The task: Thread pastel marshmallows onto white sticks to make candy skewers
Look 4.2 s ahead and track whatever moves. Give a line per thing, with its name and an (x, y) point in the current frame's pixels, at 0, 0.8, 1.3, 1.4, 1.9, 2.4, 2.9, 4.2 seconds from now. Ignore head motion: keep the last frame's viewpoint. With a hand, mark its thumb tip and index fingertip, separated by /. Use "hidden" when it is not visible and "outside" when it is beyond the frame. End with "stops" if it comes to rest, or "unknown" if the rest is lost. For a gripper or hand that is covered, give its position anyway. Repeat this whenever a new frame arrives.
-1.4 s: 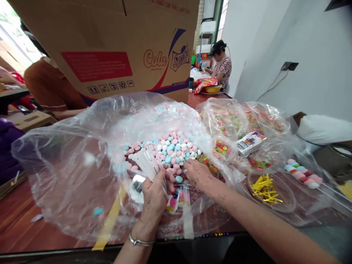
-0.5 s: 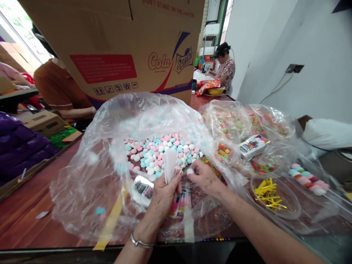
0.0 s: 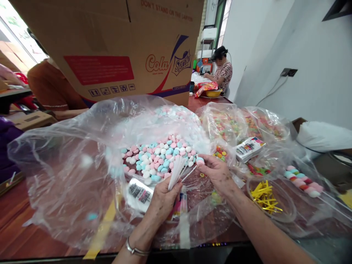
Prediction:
white skewer stick: (188, 175) (189, 175) (187, 175) (186, 175) (184, 177) (178, 179) stops
blue and pink marshmallow: (200, 161) (199, 162) (197, 163) (196, 164) (191, 167) (181, 172) stops
right hand: (197, 165)/(196, 157) (198, 163)/(198, 159) (195, 166)/(194, 160) (196, 168)/(193, 160) (194, 171)/(187, 163) (201, 170)/(194, 167) (204, 177)/(198, 177) (199, 173)/(195, 171)

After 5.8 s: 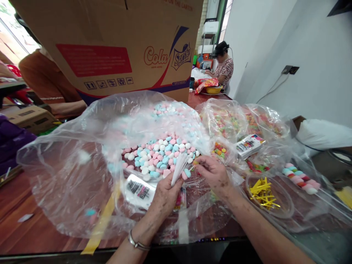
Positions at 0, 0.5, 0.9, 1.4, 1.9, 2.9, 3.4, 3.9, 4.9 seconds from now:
bunch of white sticks: (178, 170) (175, 169) (151, 166) (155, 182) (158, 188) (159, 189) (160, 190) (170, 181) (173, 179)
white skewer stick: (190, 170) (180, 177) (168, 170) (170, 186) (173, 190) (175, 191) (176, 191) (180, 184) (182, 183)
blue and pink marshmallow: (186, 174) (182, 172) (168, 164) (171, 180) (174, 185) (176, 187) (177, 187) (181, 182) (182, 182)
yellow gummy ring: (195, 163) (185, 168) (170, 157) (173, 173) (176, 177) (177, 179) (179, 179) (184, 176) (185, 176)
white marshmallow: hidden hidden hidden hidden (191, 162) (190, 169) (187, 172) (191, 164) (189, 166)
left hand: (183, 179)/(184, 184) (182, 176)/(181, 185) (170, 170)/(169, 185) (172, 186)/(171, 201) (175, 190)/(175, 205) (176, 192)/(177, 210) (178, 192)/(178, 208) (181, 189)/(179, 197) (182, 188)/(182, 193)
right hand: (196, 166)/(194, 164) (191, 175)/(181, 166) (196, 157)/(190, 153) (195, 172)/(189, 173) (195, 162)/(189, 161) (191, 168)/(189, 167) (189, 173)/(187, 170) (191, 164)/(192, 161) (193, 166)/(189, 164)

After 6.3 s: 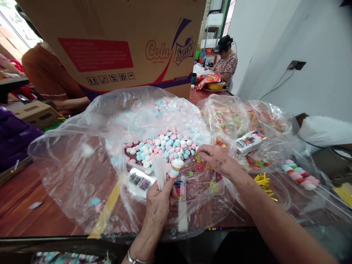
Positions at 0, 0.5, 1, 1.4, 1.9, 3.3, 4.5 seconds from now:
bunch of white sticks: (160, 172) (160, 173) (162, 173) (163, 173) (174, 173) (162, 175) (161, 173)
white skewer stick: (173, 176) (174, 176) (175, 175) (176, 176) (183, 177) (175, 176) (174, 175)
blue and pink marshmallow: (173, 173) (175, 172) (176, 172) (177, 173) (184, 176) (175, 174) (175, 172)
yellow gummy ring: (175, 168) (177, 168) (178, 168) (179, 169) (187, 172) (177, 169) (177, 168)
white marshmallow: (178, 164) (179, 163) (180, 163) (181, 164) (190, 168) (179, 165) (179, 164)
red gummy ring: hidden hidden hidden (190, 167) (195, 157) (180, 159) (180, 158)
left hand: (173, 177)/(173, 192) (174, 178)/(174, 192) (175, 178)/(175, 192) (176, 179)/(176, 192) (181, 182)/(181, 189) (176, 176)/(176, 192) (176, 175)/(175, 191)
right hand: (200, 154)/(197, 156) (203, 165)/(198, 167) (193, 174)/(187, 176) (194, 171)/(192, 171) (195, 161)/(193, 156) (181, 155)/(175, 151) (192, 170)/(187, 169)

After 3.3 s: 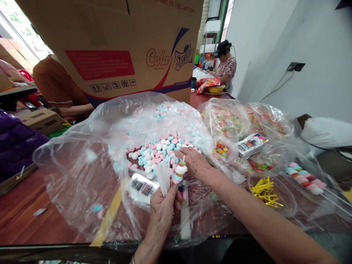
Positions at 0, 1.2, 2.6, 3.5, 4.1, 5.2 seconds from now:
bunch of white sticks: (164, 180) (163, 178) (166, 177) (175, 179) (176, 180) hidden
white skewer stick: (177, 180) (176, 180) (178, 179) (185, 181) (185, 182) hidden
blue and pink marshmallow: (177, 178) (177, 177) (179, 177) (185, 180) (186, 181) hidden
yellow gummy ring: (179, 174) (178, 172) (181, 173) (188, 176) (188, 177) hidden
white marshmallow: (181, 169) (181, 168) (183, 168) (191, 172) (191, 172) hidden
red gummy ring: (182, 164) (182, 162) (184, 163) (194, 167) (194, 167) hidden
white marshmallow: hidden (191, 171) (195, 175) (200, 160) (197, 161) (187, 163)
left hand: (178, 181)/(178, 197) (178, 180)/(177, 196) (179, 181)/(179, 193) (183, 186)/(183, 193) (183, 186)/(183, 194) unknown
right hand: (183, 159)/(176, 155) (194, 174)/(189, 173) (196, 176)/(192, 173) (200, 160)/(204, 158) (198, 161)/(199, 157) (190, 169)/(184, 155)

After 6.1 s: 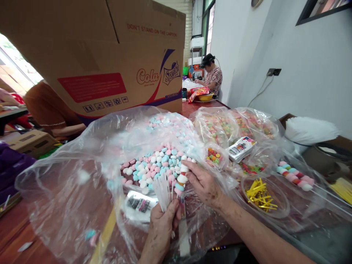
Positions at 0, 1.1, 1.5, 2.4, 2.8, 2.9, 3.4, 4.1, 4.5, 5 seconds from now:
bunch of white sticks: (163, 194) (164, 194) (164, 193) (161, 190) (159, 188) (153, 188) (147, 194) (164, 196) (154, 197) (155, 198)
white skewer stick: (179, 192) (179, 193) (180, 193) (307, 183) (309, 189) (310, 191) (313, 202) stops
blue and pink marshmallow: (179, 189) (180, 190) (181, 189) hidden hidden hidden (304, 192) stops
yellow gummy ring: (181, 183) (180, 184) (182, 184) hidden hidden hidden (298, 187) stops
white marshmallow: (182, 179) (181, 179) (183, 179) hidden hidden hidden (292, 184) stops
white marshmallow: (185, 168) (183, 167) (185, 167) (284, 166) (285, 174) stops
white skewer stick: hidden hidden hidden hidden hidden hidden hidden (179, 186) (170, 192) (171, 192)
right hand: (188, 175)/(180, 162) (184, 177)/(182, 167) (184, 178)/(184, 168) (295, 176)/(292, 174) (301, 170)/(307, 155) (284, 172)/(291, 153) (162, 213)/(167, 183) (179, 191)/(179, 198) (194, 177)/(188, 175) (193, 181)/(188, 181)

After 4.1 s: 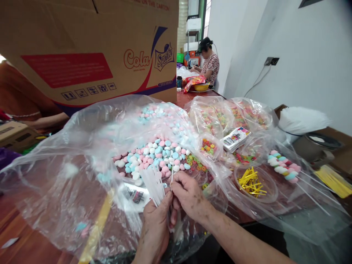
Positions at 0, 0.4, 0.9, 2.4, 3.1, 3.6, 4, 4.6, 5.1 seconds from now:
bunch of white sticks: (156, 188) (145, 190) (147, 190) (153, 189) (164, 188) (169, 188) stops
white skewer stick: (172, 177) (162, 184) (163, 184) (169, 183) (177, 184) (182, 182) stops
blue and white marshmallow: hidden hidden (186, 172) (187, 180) (187, 179) (190, 163) (187, 164) stops
left hand: (174, 190)/(175, 204) (165, 191)/(166, 197) (166, 192)/(167, 197) (169, 192)/(171, 197) (174, 193)/(176, 202) (179, 196)/(179, 203) (180, 197)/(179, 203) (179, 197)/(178, 202) (177, 195)/(178, 203)
right hand: (172, 183)/(171, 189) (187, 169)/(181, 166) (186, 172)/(182, 172) (189, 180)/(187, 182) (189, 180)/(184, 182) (190, 163)/(190, 161) (187, 165)/(187, 161) (186, 166)/(184, 162) (188, 166)/(183, 159)

